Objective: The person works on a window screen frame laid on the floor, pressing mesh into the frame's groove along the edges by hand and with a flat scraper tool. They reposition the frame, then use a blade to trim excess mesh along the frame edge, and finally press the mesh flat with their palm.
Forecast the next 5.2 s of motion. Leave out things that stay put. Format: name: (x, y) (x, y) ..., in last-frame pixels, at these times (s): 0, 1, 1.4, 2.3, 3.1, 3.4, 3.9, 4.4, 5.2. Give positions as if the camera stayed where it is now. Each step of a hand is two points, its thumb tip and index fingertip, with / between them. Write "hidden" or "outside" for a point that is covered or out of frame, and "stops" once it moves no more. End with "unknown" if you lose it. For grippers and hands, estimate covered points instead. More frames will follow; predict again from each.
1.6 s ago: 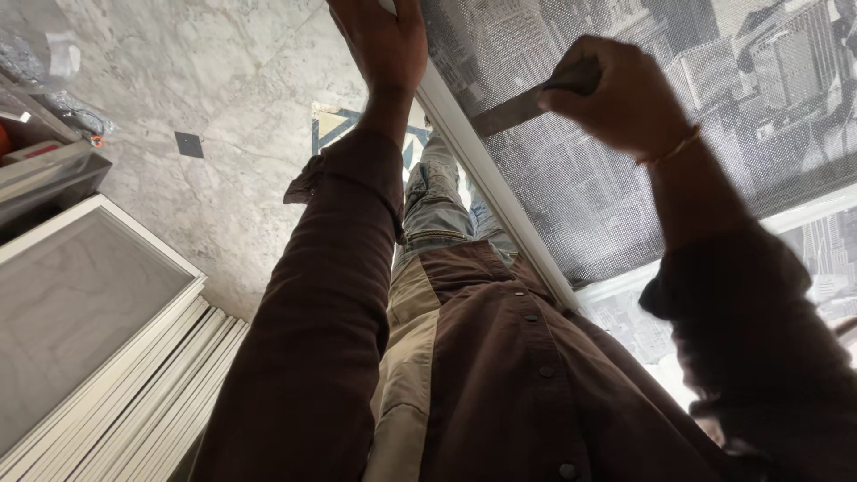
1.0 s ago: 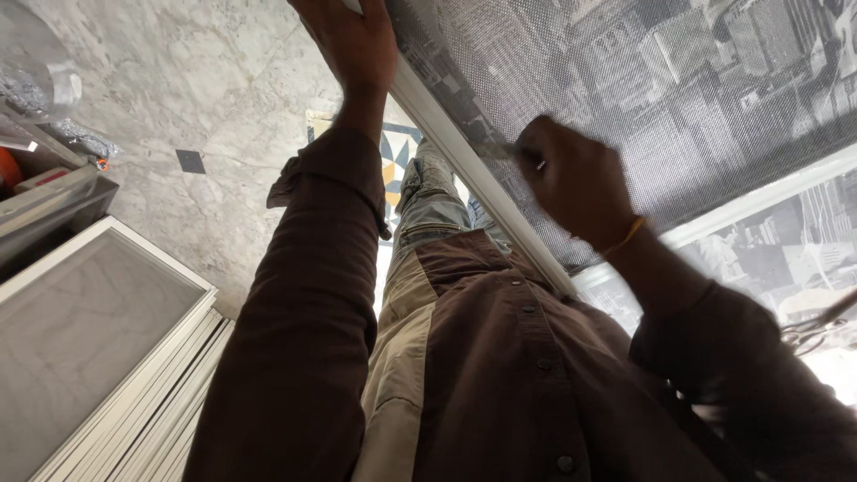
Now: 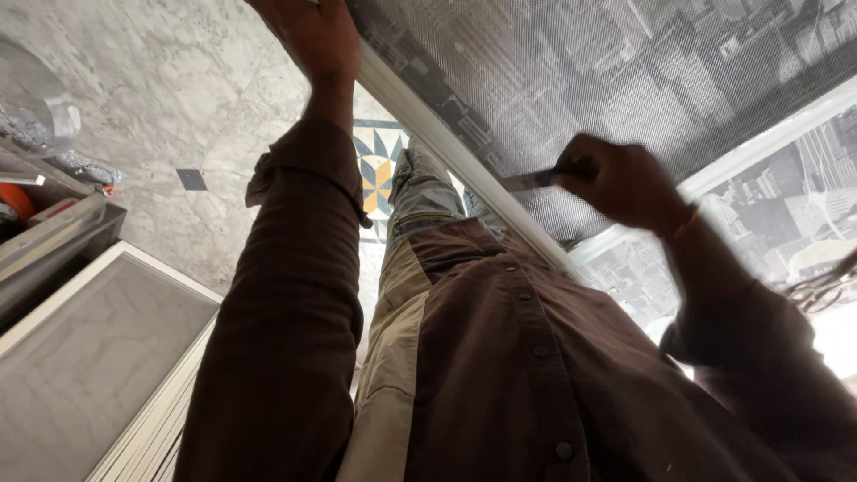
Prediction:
flat metal scraper: (542, 178) (518, 96) (528, 113) (613, 213) outside outside outside outside outside
white-framed mesh window screen: (621, 67) (607, 89) (614, 93) (594, 48) outside outside outside outside outside
right hand: (542, 180)/(552, 170) (546, 87)/(552, 83) (544, 111)/(552, 103) (624, 203)/(629, 199) outside outside outside outside outside

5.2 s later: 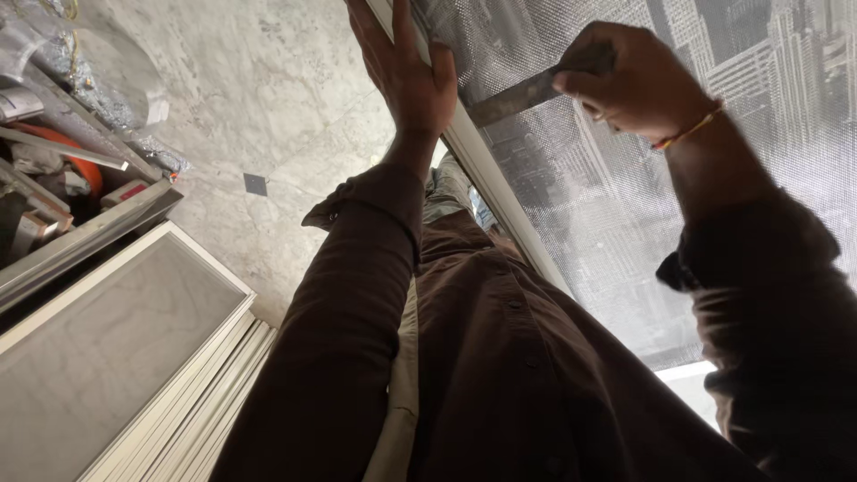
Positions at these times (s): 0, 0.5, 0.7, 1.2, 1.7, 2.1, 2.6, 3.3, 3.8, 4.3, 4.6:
flat metal scraper: (536, 90) (543, 120) (520, 148) (536, 171) (567, 188) (573, 213) (567, 245) (608, 178) (543, 39) (541, 67) (521, 49)
white-framed mesh window screen: (663, 154) (665, 171) (683, 158) (690, 169) (689, 172) (684, 175) (689, 183) (690, 141) (642, 52) stops
left hand: (434, 42)/outside (429, 36)/outside (429, 35)/outside (423, 25)/outside (422, 18)/outside (419, 16)/outside (414, 15)/outside (404, 0)/outside outside (440, 18)/(425, 11) (427, 35)/(425, 14)
right hand: (553, 86)/(562, 79) (555, 121)/(563, 116) (532, 138)/(547, 134) (550, 167)/(564, 167) (570, 193)/(579, 190) (572, 222)/(583, 217) (584, 242)/(594, 240) (638, 184)/(639, 184) (576, 34)/(581, 31) (573, 57)/(580, 58) (552, 43)/(559, 48)

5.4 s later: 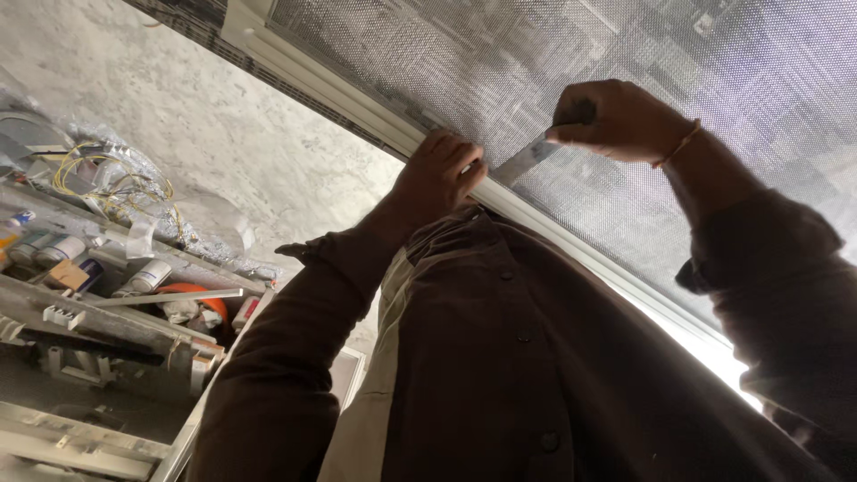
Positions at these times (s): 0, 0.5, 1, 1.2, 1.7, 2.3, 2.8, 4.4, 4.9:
flat metal scraper: (538, 150) (550, 152) (548, 182) (553, 173) (435, 32) (413, 23) (387, 36) (493, 125) (497, 167)
white-framed mesh window screen: (643, 74) (643, 74) (643, 74) (643, 74) (636, 39) (601, 56) (603, 65) hidden hidden
left hand: (485, 191)/(482, 167) (494, 186)/(492, 167) (499, 185)/(490, 165) (486, 192)/(476, 145) (319, 36)/(253, 12) (325, 45)/(254, 29) (319, 53)/(256, 32) unknown
right hand: (550, 141)/(565, 132) (562, 146)/(574, 138) (552, 175)/(571, 162) (561, 166)/(577, 159) (457, 12)/(469, 1) outside (383, 30)/(404, 29) (494, 128)/(507, 124) (503, 158)/(518, 153)

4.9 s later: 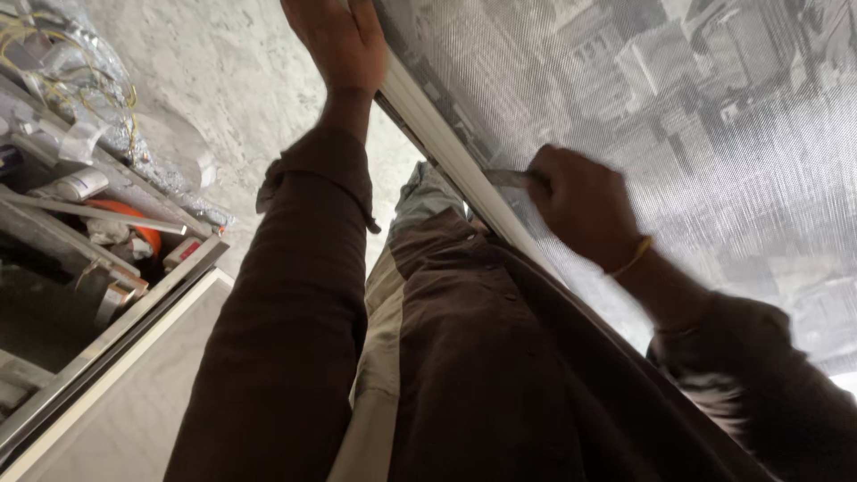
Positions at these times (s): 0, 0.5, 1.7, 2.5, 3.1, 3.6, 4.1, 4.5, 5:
flat metal scraper: (516, 179) (545, 219) (508, 97) outside outside outside (452, 17) (468, 51) (547, 170)
white-framed mesh window screen: hidden (673, 137) (655, 30) (651, 11) (654, 31) (671, 30) (675, 43) (685, 52) (690, 90)
right hand: (525, 172)/(539, 172) (548, 212)/(560, 208) (528, 86)/(540, 85) outside outside outside (455, 13)/(473, 17) (473, 44)/(491, 50) (567, 174)/(575, 174)

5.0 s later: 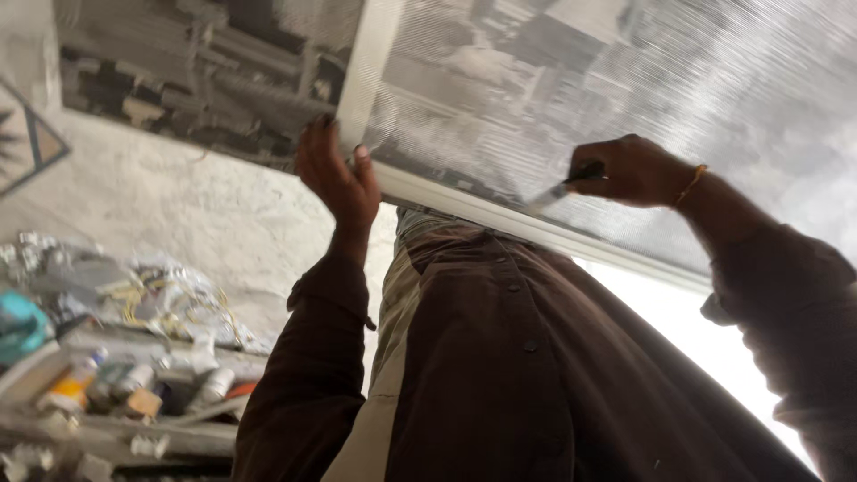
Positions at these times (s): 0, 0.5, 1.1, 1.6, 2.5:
flat metal scraper: (558, 191) (715, 252) (835, 298) outside (795, 265)
white-framed mesh window screen: (629, 87) (618, 118) (646, 120) (772, 143) (795, 142)
left hand: (361, 146)/(333, 121) (337, 139)/(291, 116) (478, 229)/(438, 213) (741, 298)/(751, 248) (786, 269)/(778, 266)
right hand: (576, 187)/(583, 181) (733, 257)/(738, 247) (848, 305)/outside outside (816, 275)/(825, 281)

